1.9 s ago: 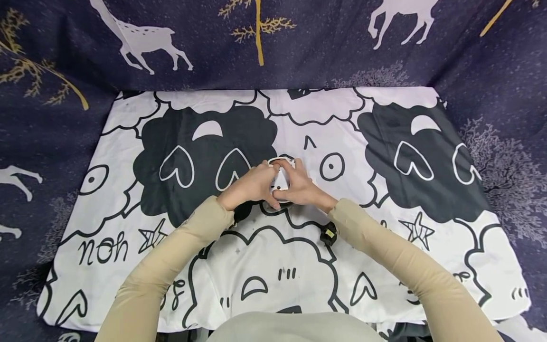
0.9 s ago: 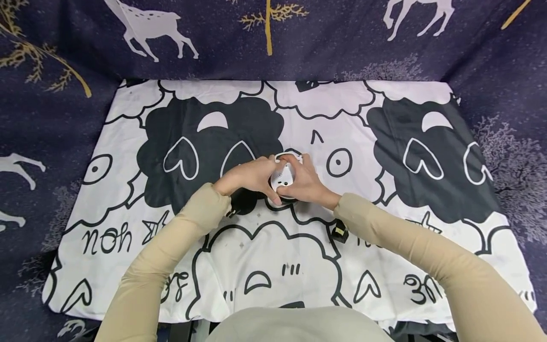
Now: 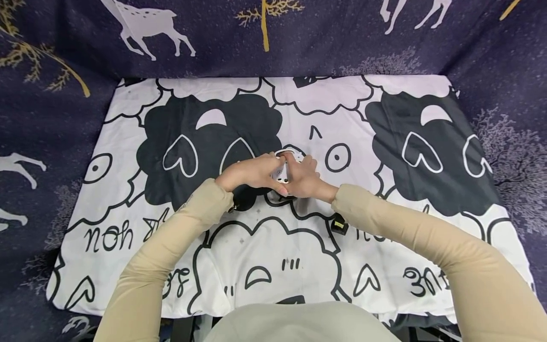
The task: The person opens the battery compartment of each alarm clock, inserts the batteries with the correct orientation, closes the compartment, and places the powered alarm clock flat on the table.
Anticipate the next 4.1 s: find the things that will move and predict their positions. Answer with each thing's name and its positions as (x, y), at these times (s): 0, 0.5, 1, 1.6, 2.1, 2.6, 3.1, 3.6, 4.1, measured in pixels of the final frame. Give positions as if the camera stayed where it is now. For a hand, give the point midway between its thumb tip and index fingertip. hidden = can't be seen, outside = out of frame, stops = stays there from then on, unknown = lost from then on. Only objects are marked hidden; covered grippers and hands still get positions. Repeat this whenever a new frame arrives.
left hand: (284, 183) (282, 170) (280, 177) (285, 179) (286, 178) (285, 179) (284, 180) (285, 180) (294, 178)

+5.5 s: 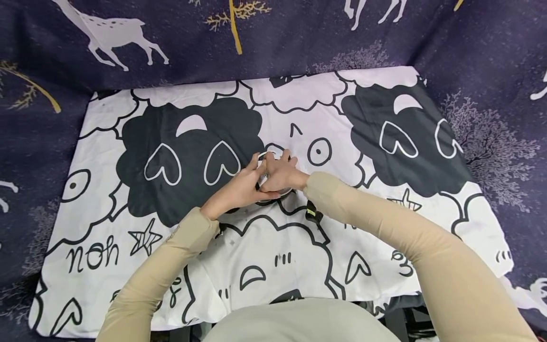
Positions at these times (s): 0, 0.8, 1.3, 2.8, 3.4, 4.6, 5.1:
right hand: (262, 175) (269, 173) (277, 171) (276, 174) (276, 174) (270, 171) (270, 171)

